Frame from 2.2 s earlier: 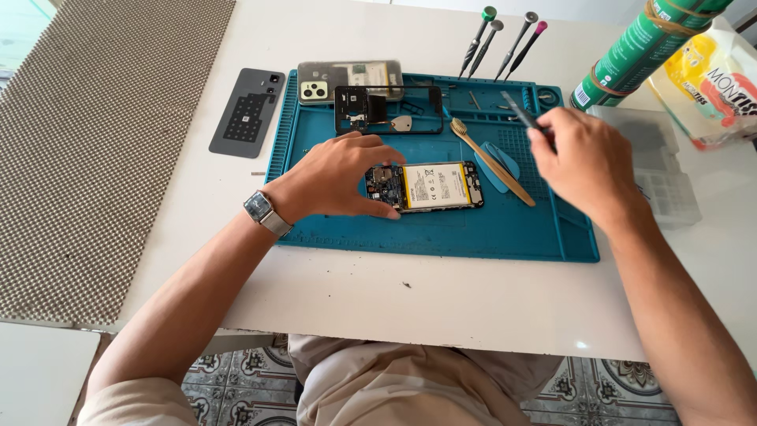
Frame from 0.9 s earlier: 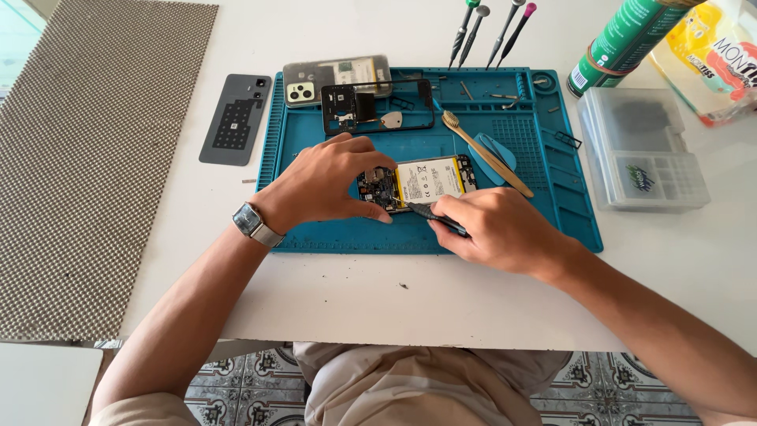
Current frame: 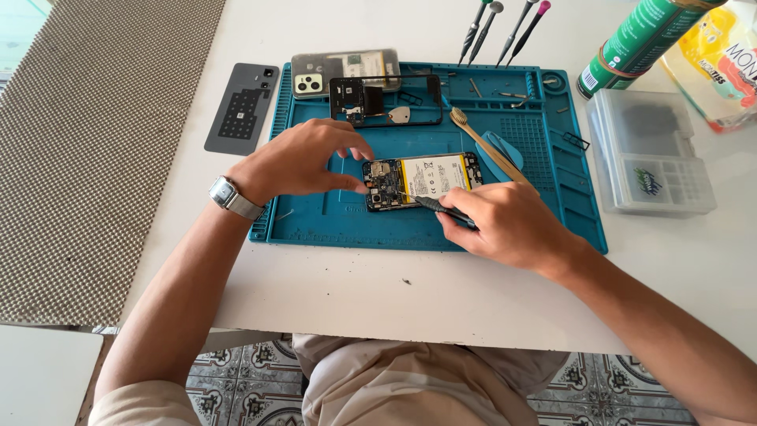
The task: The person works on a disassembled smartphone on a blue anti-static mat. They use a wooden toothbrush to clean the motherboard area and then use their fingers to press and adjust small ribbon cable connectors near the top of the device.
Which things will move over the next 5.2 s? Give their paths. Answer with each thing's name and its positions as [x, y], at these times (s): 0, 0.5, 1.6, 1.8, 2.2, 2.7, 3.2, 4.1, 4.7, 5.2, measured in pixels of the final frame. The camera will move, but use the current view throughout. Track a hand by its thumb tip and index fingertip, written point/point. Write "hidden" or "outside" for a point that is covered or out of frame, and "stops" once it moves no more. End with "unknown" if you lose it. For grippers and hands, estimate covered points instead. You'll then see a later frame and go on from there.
dark precision screwdriver: [440, 207] [439, 207] [509, 111] [507, 113] [504, 118] stops
opened smartphone with exposed battery: [422, 181] [423, 181] [426, 180] [426, 185] [427, 184] [430, 193] [442, 200] stops
left hand: [366, 194]/[370, 159] [366, 191]/[369, 160] [379, 217]/[387, 170] [378, 217]/[396, 158] [381, 215]/[382, 148] [381, 223]/[401, 160] [395, 214]/[397, 156] [377, 174]/[382, 166] [379, 173]/[381, 168] [392, 172]/[388, 165]
right hand: [442, 219]/[448, 209] [442, 220]/[449, 209] [516, 118]/[519, 108] [516, 126]/[518, 112] [513, 132]/[515, 118] [496, 131]/[499, 124] [429, 237]/[425, 180] [428, 232]/[424, 180] [428, 233]/[424, 180] [416, 182]/[412, 163]

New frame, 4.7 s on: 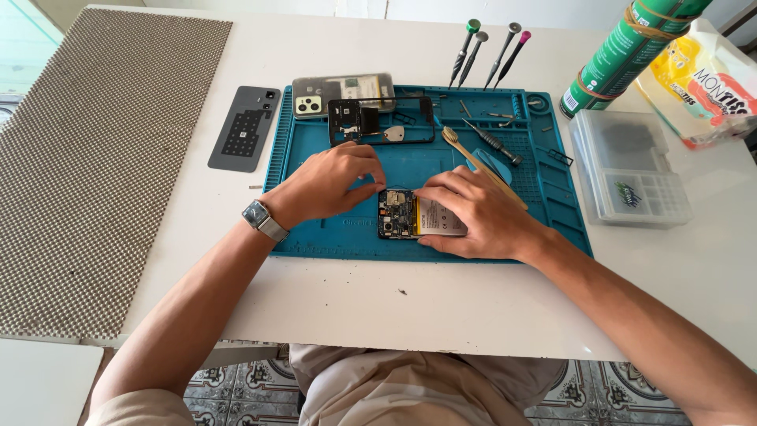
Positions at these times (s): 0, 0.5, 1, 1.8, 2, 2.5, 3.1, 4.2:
left hand: [376, 190]/[378, 185] [388, 188]/[385, 182] [387, 188]/[384, 182] [371, 199]/[377, 192] [374, 200]/[377, 193] [375, 204]/[377, 194] [375, 205]/[377, 194] [386, 234]/[383, 188]
right hand: [423, 247]/[419, 196] [411, 198]/[407, 180] [398, 187]/[399, 184] [402, 198]/[394, 196] [403, 200]/[394, 198] [404, 201]/[393, 201] [404, 208]/[392, 203] [402, 202]/[390, 195]

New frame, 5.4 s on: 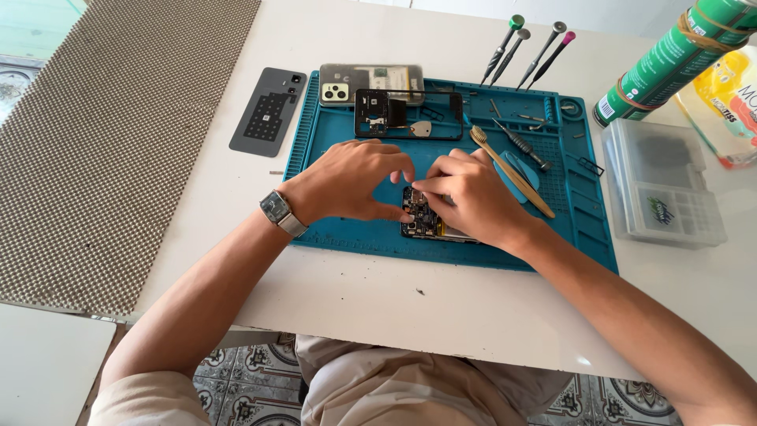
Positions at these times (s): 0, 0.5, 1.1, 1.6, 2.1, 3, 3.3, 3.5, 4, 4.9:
left hand: [406, 225]/[403, 183] [389, 245]/[405, 187] [399, 245]/[408, 183] [409, 258]/[416, 224] [423, 262]/[419, 225] [420, 267]/[420, 222] [421, 268]/[423, 223] [422, 263]/[418, 224] [399, 248]/[403, 178] [415, 249]/[413, 204]
right hand: [426, 198]/[415, 193] [427, 224]/[416, 218] [427, 248]/[410, 238] [451, 252]/[441, 228] [456, 249]/[449, 230] [457, 241]/[448, 217] [455, 241]/[450, 212] [453, 242]/[450, 201] [440, 235]/[439, 211] [449, 237]/[447, 210]

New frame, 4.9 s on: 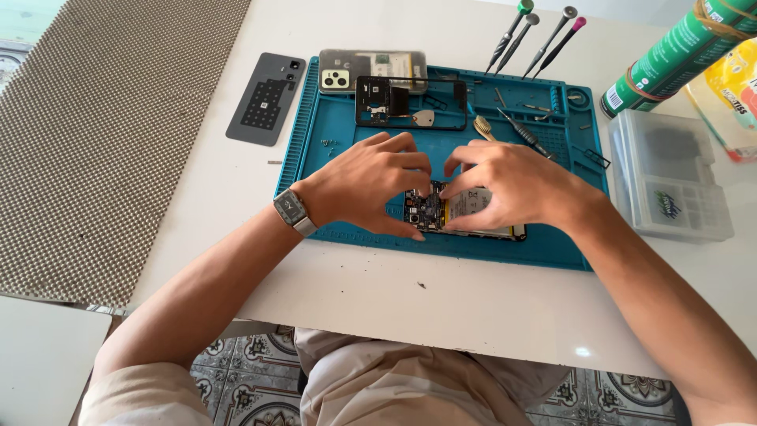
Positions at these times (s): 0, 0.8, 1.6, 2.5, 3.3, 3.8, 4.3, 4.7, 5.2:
left hand: [417, 243]/[416, 197] [424, 235]/[434, 199] [424, 231]/[432, 176] [422, 238]/[430, 183] [406, 236]/[414, 175] [407, 237]/[418, 177] [416, 231]/[426, 170] [422, 231]/[441, 172] [423, 229]/[433, 152]
right hand: [452, 231]/[450, 203] [453, 235]/[458, 198] [448, 238]/[450, 187] [456, 238]/[448, 208] [456, 237]/[444, 209] [458, 239]/[437, 215] [449, 233]/[450, 182] [451, 235]/[455, 181] [461, 222]/[468, 175]

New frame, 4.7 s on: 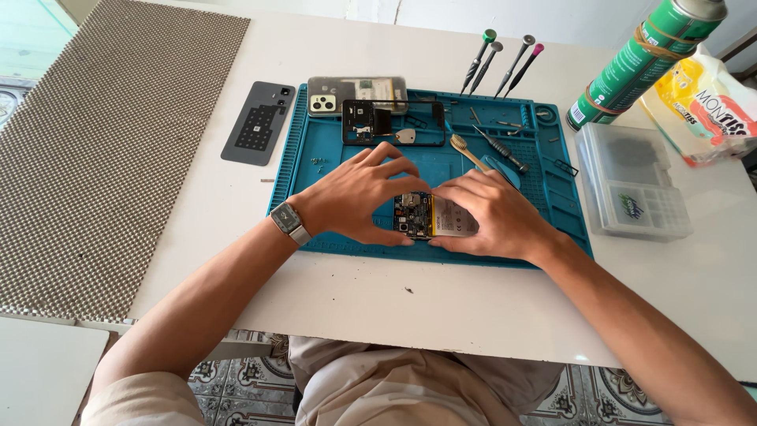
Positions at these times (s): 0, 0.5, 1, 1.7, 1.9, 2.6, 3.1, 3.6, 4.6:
left hand: [408, 243]/[424, 187] [409, 241]/[415, 169] [426, 215]/[412, 185] [419, 195]/[418, 175] [418, 190]/[412, 183] [421, 185]/[416, 177] [410, 212]/[424, 174] [410, 212]/[420, 175] [391, 195]/[389, 189]
right hand: [436, 246]/[437, 195] [444, 233]/[449, 188] [440, 243]/[445, 187] [438, 240]/[445, 188] [439, 242]/[445, 190] [439, 240]/[429, 198] [437, 239]/[425, 196] [440, 240]/[435, 188] [445, 248]/[442, 193]

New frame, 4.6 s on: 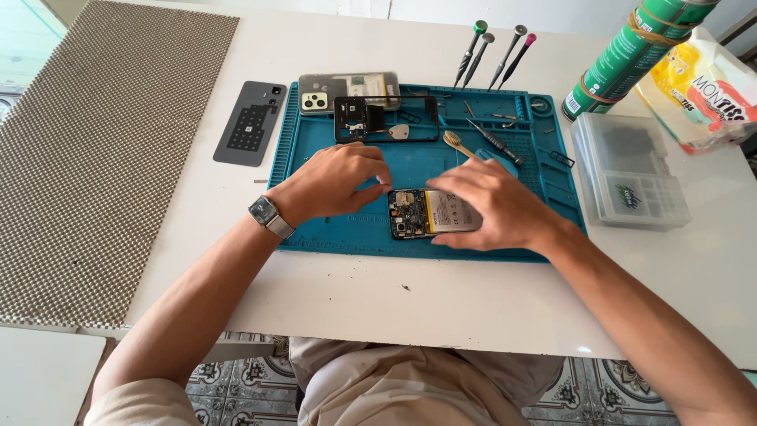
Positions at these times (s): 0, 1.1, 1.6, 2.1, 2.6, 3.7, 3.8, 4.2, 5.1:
wooden toothbrush: [474, 159] [480, 167] [469, 154] [470, 148] [453, 176] [451, 195] [452, 197] [460, 204] [422, 267]
left hand: [383, 193]/[382, 187] [382, 192]/[383, 189] [375, 200]/[382, 190] [383, 226]/[387, 181] [386, 243]/[386, 190] [390, 244]/[387, 186] [389, 242]/[387, 187] [396, 230]/[389, 189] [397, 227]/[387, 189]
right hand: [439, 244]/[434, 189] [498, 185]/[509, 179] [494, 165]/[498, 155] [489, 163]/[488, 150] [467, 177]/[481, 175] [467, 196]/[471, 197] [464, 199]/[468, 198] [478, 207]/[481, 204] [450, 272]/[422, 229]

